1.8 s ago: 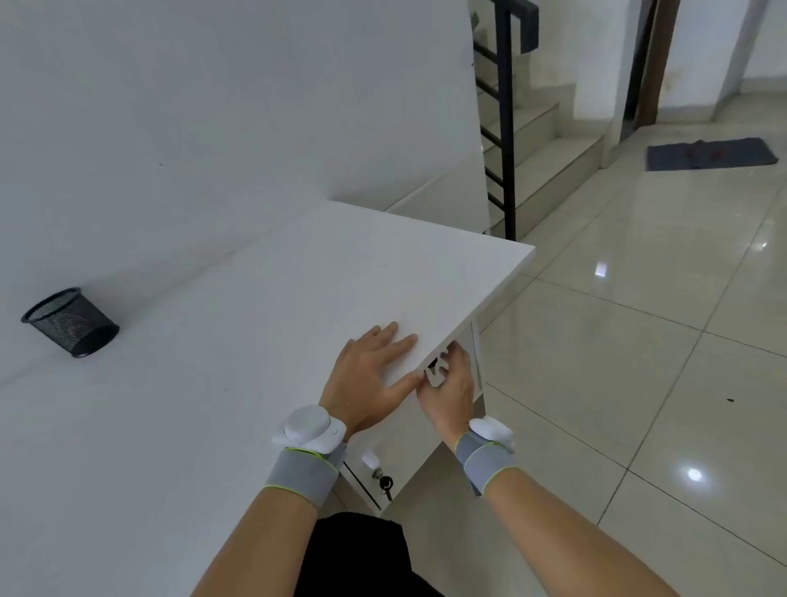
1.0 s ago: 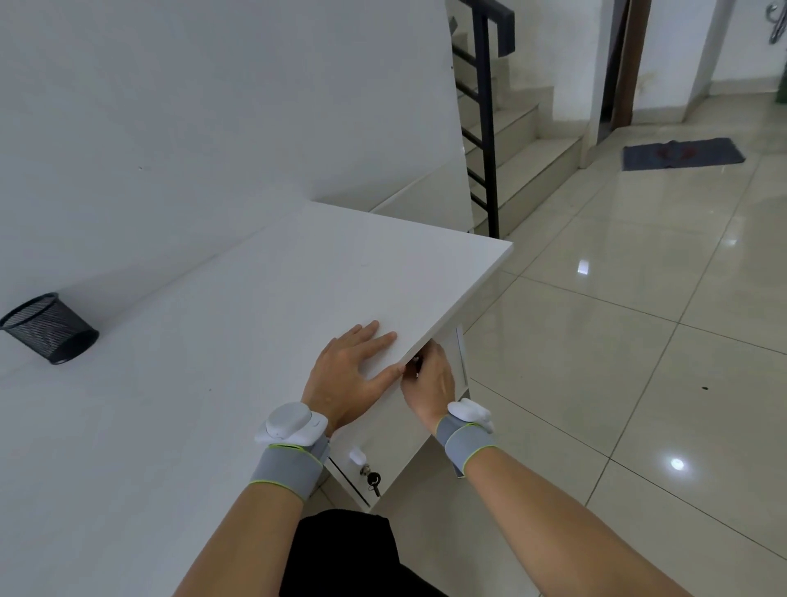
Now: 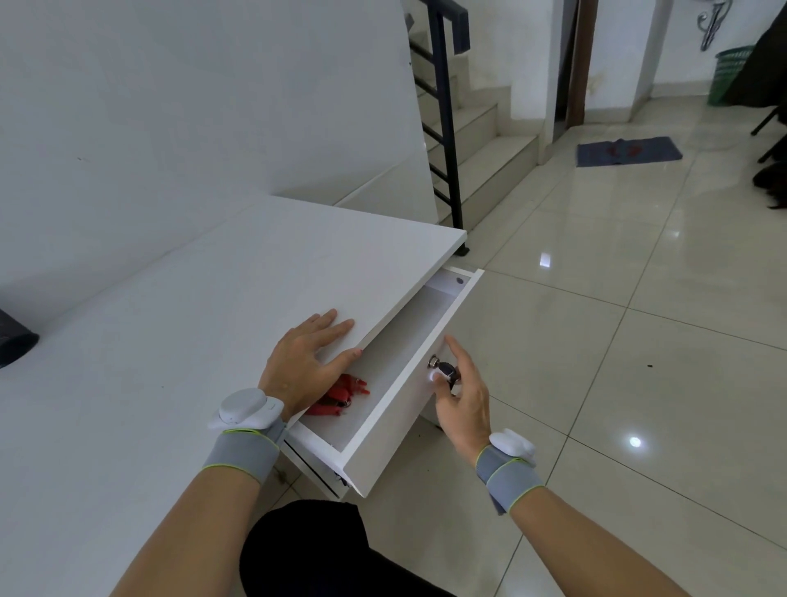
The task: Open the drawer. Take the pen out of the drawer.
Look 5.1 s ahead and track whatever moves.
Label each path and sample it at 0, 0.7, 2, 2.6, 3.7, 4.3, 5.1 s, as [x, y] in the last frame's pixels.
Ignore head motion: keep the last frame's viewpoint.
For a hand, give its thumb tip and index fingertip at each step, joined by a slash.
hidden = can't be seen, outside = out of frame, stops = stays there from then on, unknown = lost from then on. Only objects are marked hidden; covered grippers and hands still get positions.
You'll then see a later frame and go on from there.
red pen: [354, 383] [354, 383] [354, 383] hidden [370, 371] [288, 278] [285, 282]
left hand: [356, 346]/[351, 316] [357, 346]/[349, 316] [357, 346]/[349, 316] [357, 345]/[349, 314] [346, 330]/[338, 311] [305, 315]/[288, 289] [298, 314]/[290, 302]
right hand: [437, 372]/[446, 338] [445, 379]/[455, 348] [381, 375]/[387, 359] [351, 377]/[349, 363] [388, 325]/[377, 325] [274, 264]/[285, 244] [363, 371]/[372, 378]

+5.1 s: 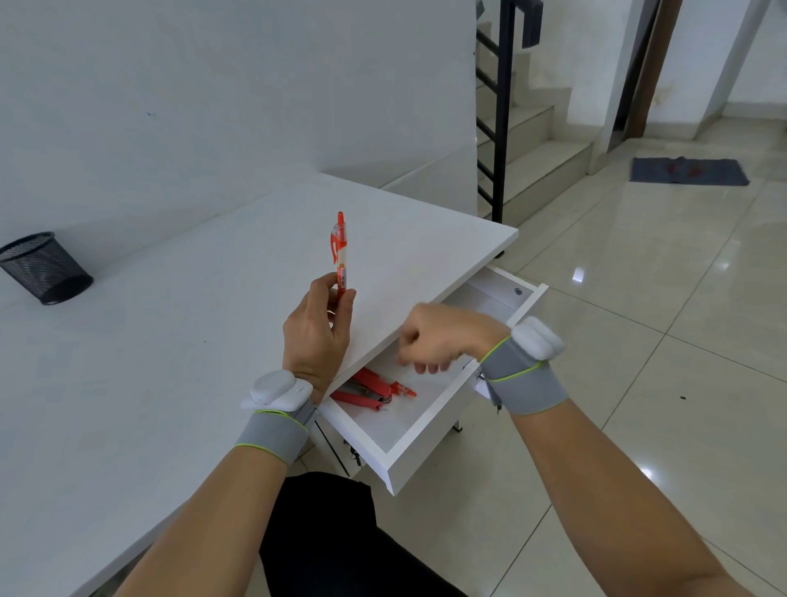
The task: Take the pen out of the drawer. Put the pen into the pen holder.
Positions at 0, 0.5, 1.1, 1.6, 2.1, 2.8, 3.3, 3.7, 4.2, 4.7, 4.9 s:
red pen: [341, 256] [340, 256] [343, 257] [340, 255] [337, 253] [318, 253] [206, 244] [63, 239] outside outside outside
red pen: [397, 389] [397, 374] [396, 358] [372, 247] [350, 250] [328, 252] [216, 241] [78, 234] [17, 232] outside outside
left hand: [346, 290]/[338, 277] [347, 290]/[338, 277] [348, 290]/[340, 279] [348, 289]/[337, 274] [348, 290]/[336, 271] [328, 288]/[323, 275] [223, 274]/[227, 262] [84, 277]/[95, 269] [28, 282]/[15, 275] [53, 297]/[44, 297] [63, 307]/[57, 311]
right hand: [401, 355]/[408, 364] [395, 395]/[401, 369] [411, 344]/[419, 336] [365, 206]/[369, 204] [344, 222]/[345, 216] [312, 279]/[317, 271] [207, 255]/[195, 241] [67, 259]/[46, 248] outside outside outside

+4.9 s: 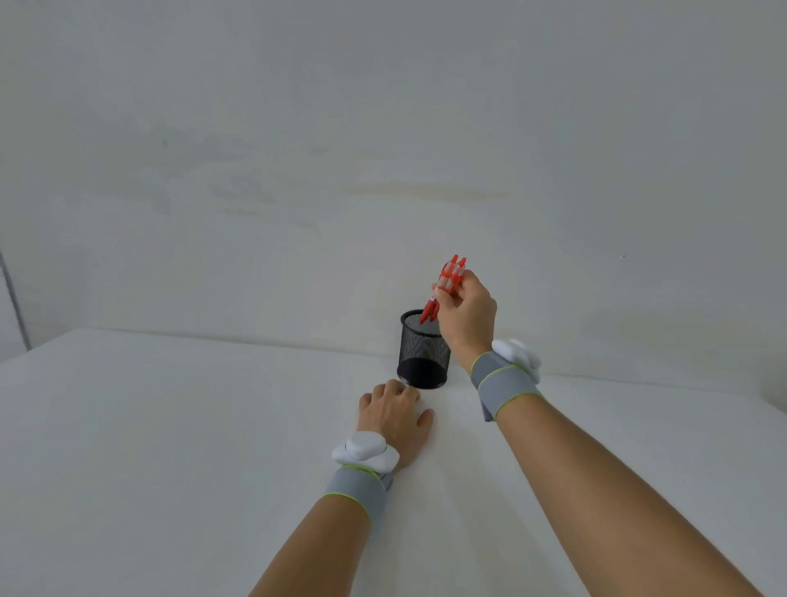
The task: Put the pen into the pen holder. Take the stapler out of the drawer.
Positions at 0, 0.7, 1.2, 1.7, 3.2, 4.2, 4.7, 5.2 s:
red pen: [439, 288] [434, 316] [424, 337] stops
red pen: [448, 289] [441, 316] [427, 334] stops
left hand: [428, 406]/[413, 398] [431, 402]/[419, 391] [431, 401]/[419, 389] [436, 398]/[428, 388] unknown
right hand: [444, 290]/[441, 286] [436, 303]/[437, 311] [435, 297]/[458, 278] [502, 331]/[514, 304] unknown

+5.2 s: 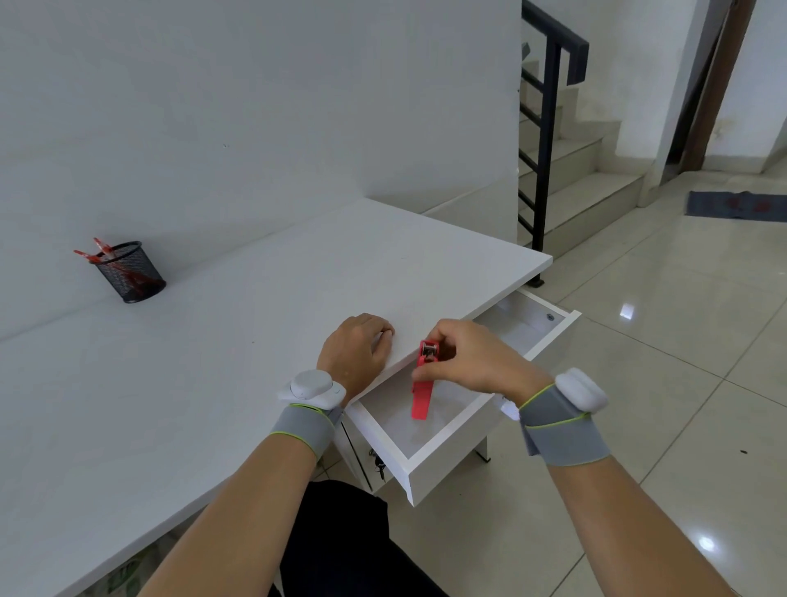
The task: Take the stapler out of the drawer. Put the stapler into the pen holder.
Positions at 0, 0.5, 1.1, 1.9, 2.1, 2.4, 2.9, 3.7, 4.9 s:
red stapler: [424, 379] [417, 305] [388, 294] [260, 259] [223, 253] [160, 231] [97, 200] [111, 259] [131, 276]
left hand: [383, 331]/[388, 332] [407, 328]/[391, 302] [396, 321]/[377, 299] [259, 292]/[236, 283] [242, 291]/[198, 275] [193, 299]/[163, 294] [178, 302]/[161, 307] [178, 302]/[160, 305] [166, 297]/[155, 293]
right hand: [410, 377]/[425, 357] [410, 293]/[416, 280] [387, 284]/[386, 269] [233, 258]/[257, 266] [197, 250]/[222, 252] [141, 230]/[166, 228] [80, 206]/[105, 198] [98, 253]/[89, 231] [140, 248]/[135, 228]

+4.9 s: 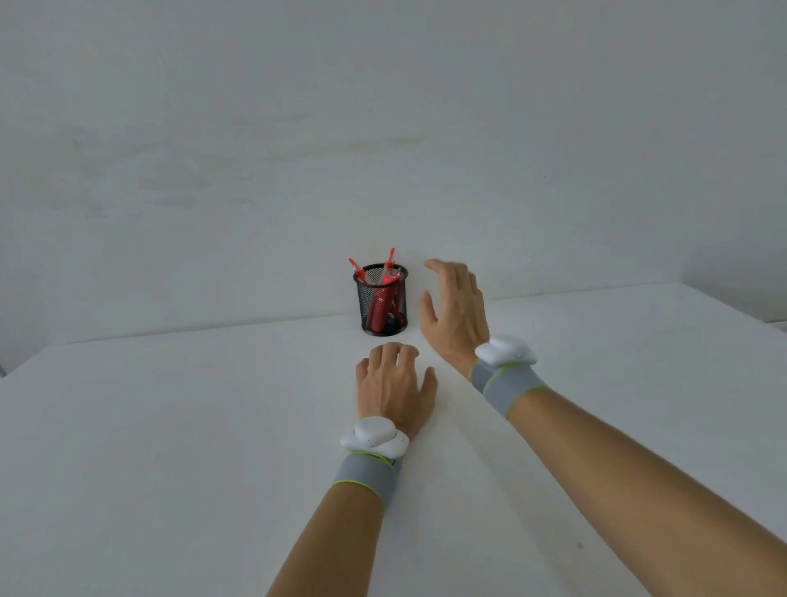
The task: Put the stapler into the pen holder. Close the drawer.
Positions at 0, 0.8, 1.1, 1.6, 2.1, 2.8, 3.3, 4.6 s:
left hand: [434, 368]/[417, 352] outside outside outside outside outside outside outside
right hand: [432, 296]/[435, 268] outside outside unknown

